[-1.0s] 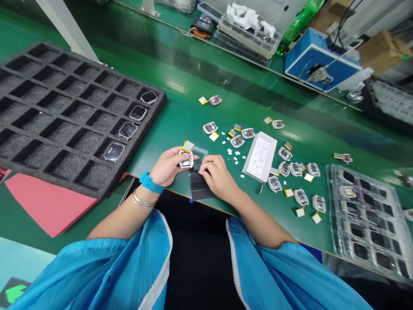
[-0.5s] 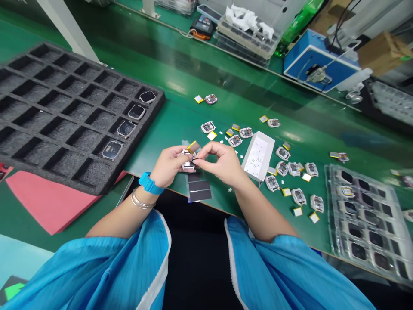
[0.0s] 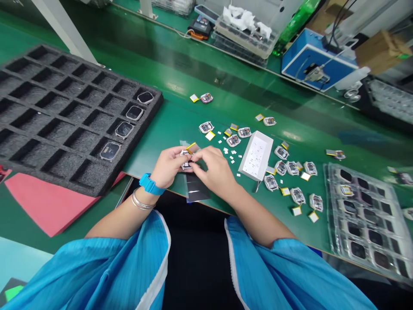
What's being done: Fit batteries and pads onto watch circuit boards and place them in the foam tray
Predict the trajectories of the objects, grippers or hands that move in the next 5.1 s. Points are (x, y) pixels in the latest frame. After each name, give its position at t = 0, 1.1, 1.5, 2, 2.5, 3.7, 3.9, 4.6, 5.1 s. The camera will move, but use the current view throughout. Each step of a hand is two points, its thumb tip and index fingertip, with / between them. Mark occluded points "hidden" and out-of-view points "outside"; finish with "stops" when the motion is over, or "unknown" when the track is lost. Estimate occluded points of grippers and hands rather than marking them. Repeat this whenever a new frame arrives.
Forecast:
white smartwatch body with battery: (187, 161) (193, 161) (141, 126) (126, 86) hidden hidden hidden (127, 89) (127, 89)
purple smartwatch body with battery: (206, 98) (206, 98) (206, 98) (192, 85) (246, 85) (288, 163) (285, 163) (261, 179) (252, 174)
left hand: (197, 157)/(196, 152) (198, 165)/(199, 152) (148, 125)/(154, 119) (135, 91)/(128, 85) unknown
right hand: (194, 162)/(194, 162) (192, 169)/(194, 147) (187, 116)/(187, 111) (190, 93)/(194, 92) (234, 94)/(232, 95) (254, 163)/(246, 151) (252, 164)/(247, 152) (213, 172)/(220, 156) (213, 170)/(206, 170)

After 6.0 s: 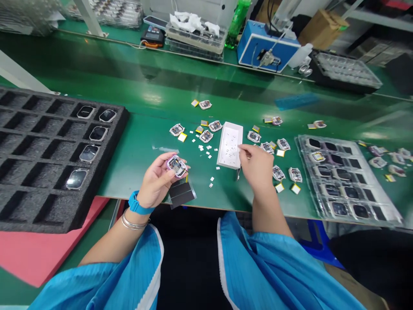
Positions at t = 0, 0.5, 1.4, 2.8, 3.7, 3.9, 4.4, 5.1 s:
purple smartwatch body with battery: (177, 166) (182, 170) (167, 166) (158, 174) (160, 176) (160, 177) (161, 176) (166, 174)
left hand: (176, 171)/(175, 155) (182, 175)/(181, 158) (165, 170)/(166, 154) (163, 170)/(160, 167) (168, 170)/(164, 166) (169, 172)/(165, 168) (168, 171)/(164, 168) (167, 172)/(172, 161)
right hand: (237, 152)/(229, 150) (209, 158)/(206, 158) (177, 183)/(177, 172) (179, 178)/(176, 179) (167, 177)/(172, 177) (167, 179)/(169, 175) (168, 176)/(167, 172) (170, 174)/(166, 177)

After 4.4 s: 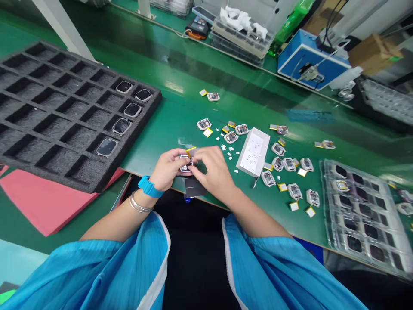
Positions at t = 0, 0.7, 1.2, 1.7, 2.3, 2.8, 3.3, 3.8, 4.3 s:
purple smartwatch body with battery: (186, 163) (192, 163) (189, 165) (107, 90) (113, 101) stops
white smartwatch body with battery: (214, 96) (214, 96) (214, 96) (208, 87) (205, 81) (248, 164) (240, 168) (229, 153) (224, 153)
left hand: (195, 160)/(190, 156) (193, 161)/(198, 152) (195, 167)/(195, 151) (118, 101)/(114, 87) (155, 114)/(149, 97) (215, 165)/(215, 147) (210, 172)/(213, 151) (213, 161)/(210, 145) (208, 167)/(208, 148)
right hand: (192, 165)/(193, 161) (196, 163)/(191, 165) (188, 172)/(191, 149) unknown

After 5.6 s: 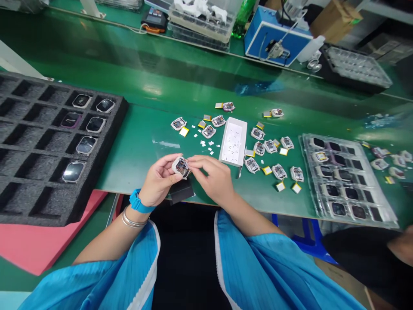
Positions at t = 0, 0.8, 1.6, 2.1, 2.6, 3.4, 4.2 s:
white smartwatch body with battery: (181, 167) (174, 174) (156, 173) (156, 174) (163, 175) (170, 173) (170, 189)
left hand: (184, 175)/(180, 156) (174, 174)/(179, 160) (161, 165)/(159, 164) (163, 165)/(162, 163) (173, 166)/(172, 163) (178, 174)/(177, 162) (177, 190)/(184, 178)
right hand: (189, 167)/(188, 166) (179, 160)/(171, 155) (174, 174)/(173, 176) (175, 181)/(175, 184) (164, 176)/(176, 168) (175, 162)/(175, 164) (175, 195)/(165, 181)

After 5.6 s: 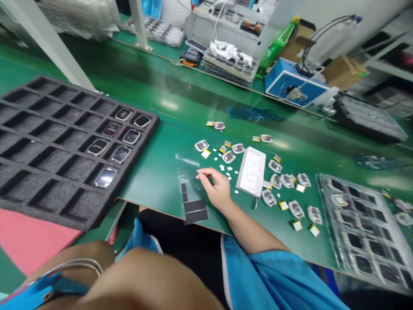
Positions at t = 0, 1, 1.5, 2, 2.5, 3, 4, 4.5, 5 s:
purple smartwatch body with battery: (219, 126) (212, 124) (214, 171) (208, 187) (207, 183) (214, 194) (209, 196) (196, 189) (177, 182)
right hand: (202, 174)/(197, 173) (208, 125)/(214, 120) (215, 179)/(213, 168) (213, 193)/(210, 194) (260, 180)/(252, 176) (219, 191)/(217, 193) (219, 192)/(215, 179) (202, 177)/(197, 167) (189, 193)/(185, 194)

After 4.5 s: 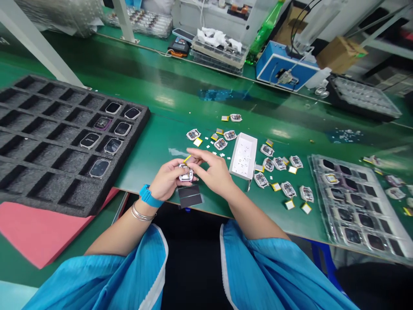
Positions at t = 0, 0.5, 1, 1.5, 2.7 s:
purple smartwatch body with battery: (186, 173) (164, 168) (166, 170) (176, 174) (180, 177)
left hand: (192, 168)/(189, 165) (173, 165)/(171, 160) (174, 166)/(173, 162) (184, 168)/(181, 164) (190, 171)/(186, 167)
right hand: (192, 162)/(186, 152) (182, 180)/(179, 182) (180, 182)/(179, 184) (187, 177)/(191, 177) (188, 177)/(187, 177)

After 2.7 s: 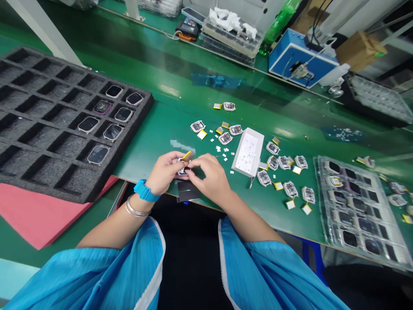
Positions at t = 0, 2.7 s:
purple smartwatch body with battery: (183, 168) (88, 140)
white smartwatch body with battery: (229, 107) (233, 156)
left hand: (193, 163)/(189, 159) (176, 165)/(176, 147)
right hand: (190, 169)/(189, 170) (210, 168)/(213, 144)

